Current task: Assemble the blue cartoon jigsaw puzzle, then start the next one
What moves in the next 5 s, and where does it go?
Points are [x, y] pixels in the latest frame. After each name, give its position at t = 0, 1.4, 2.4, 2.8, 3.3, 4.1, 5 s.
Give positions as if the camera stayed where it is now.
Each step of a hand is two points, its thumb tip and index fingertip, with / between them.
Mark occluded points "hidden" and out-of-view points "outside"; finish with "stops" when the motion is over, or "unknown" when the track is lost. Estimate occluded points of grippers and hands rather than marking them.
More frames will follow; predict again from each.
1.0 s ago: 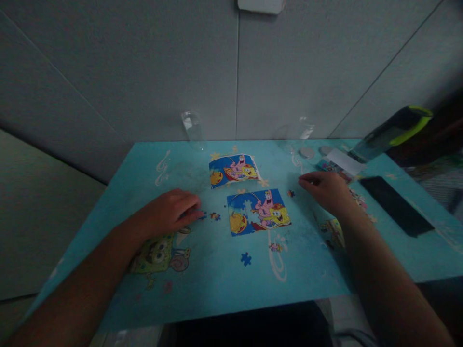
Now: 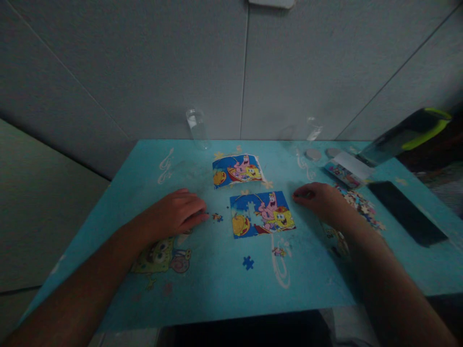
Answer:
multicolored red and blue jigsaw piece: [294, 198] [273, 203] [271, 203] [271, 203] [273, 202] [269, 206] [271, 198]
right hand: [296, 197]/[295, 197] [276, 206]/[273, 210] [277, 205]/[268, 202] [274, 208]/[269, 206] [275, 206]/[271, 206] [273, 207]/[267, 208] [273, 204]/[268, 199]

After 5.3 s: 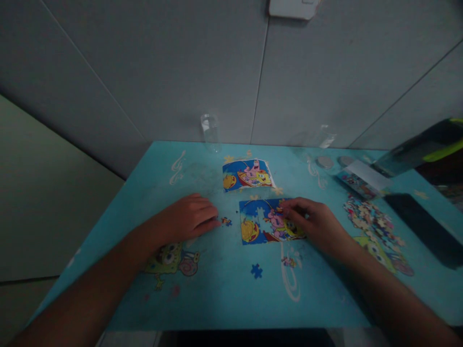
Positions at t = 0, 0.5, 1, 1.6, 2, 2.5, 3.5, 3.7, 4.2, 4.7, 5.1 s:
multicolored red and blue jigsaw piece: [281, 208] [277, 212] [271, 220] [268, 222] [267, 223] [266, 223] [268, 222] [267, 224] [269, 225] stops
left hand: [218, 224]/[213, 223] [217, 224]/[214, 222] [218, 224]/[213, 223] [218, 224]/[213, 222] [218, 224]/[213, 223] [218, 224]/[213, 223] [218, 224]/[212, 223] [218, 224]/[212, 222] [218, 224]/[212, 223] [209, 212]/[209, 211] [215, 216]/[216, 215]
right hand: [285, 211]/[280, 211] [283, 214]/[277, 214] [277, 223]/[271, 222] [277, 223]/[271, 221] [277, 229]/[267, 225] [276, 228]/[267, 226] [279, 224]/[271, 225] [276, 230]/[266, 225] [278, 230]/[270, 228] stops

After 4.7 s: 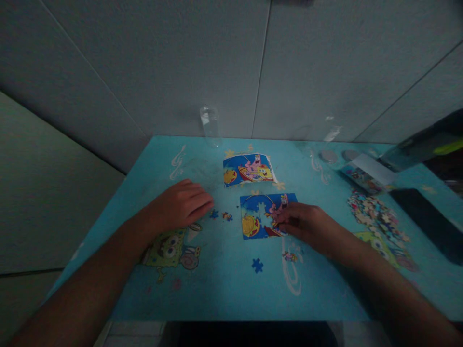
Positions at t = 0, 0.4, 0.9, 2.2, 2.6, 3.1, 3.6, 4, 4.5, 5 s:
multicolored red and blue jigsaw piece: [274, 221] [273, 221] [275, 221] [301, 196] stops
left hand: [210, 207]/[210, 206] [215, 210]/[217, 209] [219, 213]/[220, 212] [219, 213]/[222, 212] [238, 221]/[251, 214] [242, 223]/[252, 216] [241, 223]/[253, 216] [229, 214]/[239, 206] [211, 199]/[218, 193] [215, 203]/[222, 198]
right hand: [283, 226]/[275, 225] [280, 226]/[273, 225] [281, 225]/[278, 225] [306, 195]/[309, 198] [263, 213]/[259, 206] [259, 212]/[257, 207] [266, 205]/[259, 202] [283, 207]/[274, 202] [284, 220]/[274, 216] [286, 223]/[272, 216]

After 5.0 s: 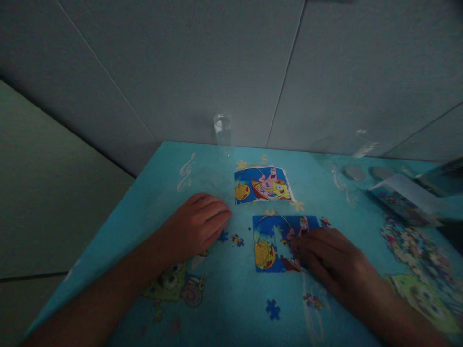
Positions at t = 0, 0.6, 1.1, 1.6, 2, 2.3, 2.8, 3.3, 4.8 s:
left hand: [225, 224]/[233, 218] [226, 227]/[235, 223] [227, 228]/[235, 223] [228, 229]/[236, 225] [228, 229]/[236, 225] [228, 229]/[235, 225] [228, 229]/[236, 225] [228, 228]/[235, 225] [233, 234]/[241, 228]

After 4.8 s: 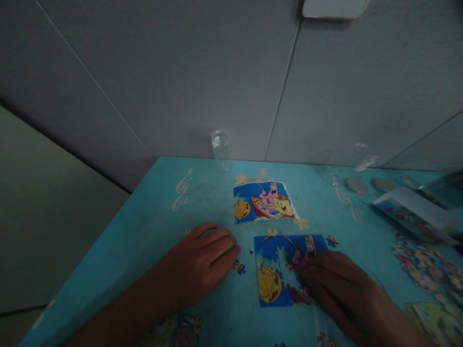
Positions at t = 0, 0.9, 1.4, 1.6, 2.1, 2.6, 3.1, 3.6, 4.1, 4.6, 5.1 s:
blue jigsaw piece: hidden hidden hidden hidden hidden hidden hidden [280, 253] [289, 249] [306, 221] [306, 221]
left hand: [233, 260]/[242, 253] [266, 309]/[275, 281] [265, 310]/[274, 279] [266, 311]/[275, 280] [263, 312]/[276, 287] [263, 315]/[275, 288] [263, 316]/[276, 287] [263, 317]/[275, 288] [263, 318]/[278, 286] [264, 318]/[278, 272] [265, 318]/[278, 271]
right hand: [315, 284]/[294, 272] [280, 263]/[275, 256] [282, 262]/[281, 264] [282, 263]/[281, 264] [284, 265]/[281, 264] [286, 268]/[280, 263] [287, 268]/[280, 263] [289, 263]/[284, 256] [298, 247]/[296, 247] [314, 228]/[313, 226] [278, 261]/[269, 246]

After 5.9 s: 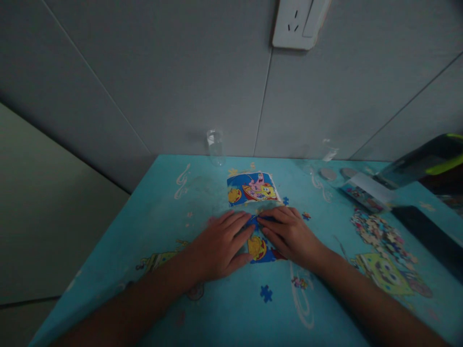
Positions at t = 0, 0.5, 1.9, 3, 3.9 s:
left hand: [251, 257]/[256, 229] [250, 257]/[256, 228] [214, 234]/[216, 225] [218, 241]/[219, 235] [220, 245]/[218, 239]
right hand: [265, 231]/[255, 222] [265, 235]/[255, 223] [311, 211]/[309, 209] [310, 212]/[303, 209] [307, 218]/[300, 216]

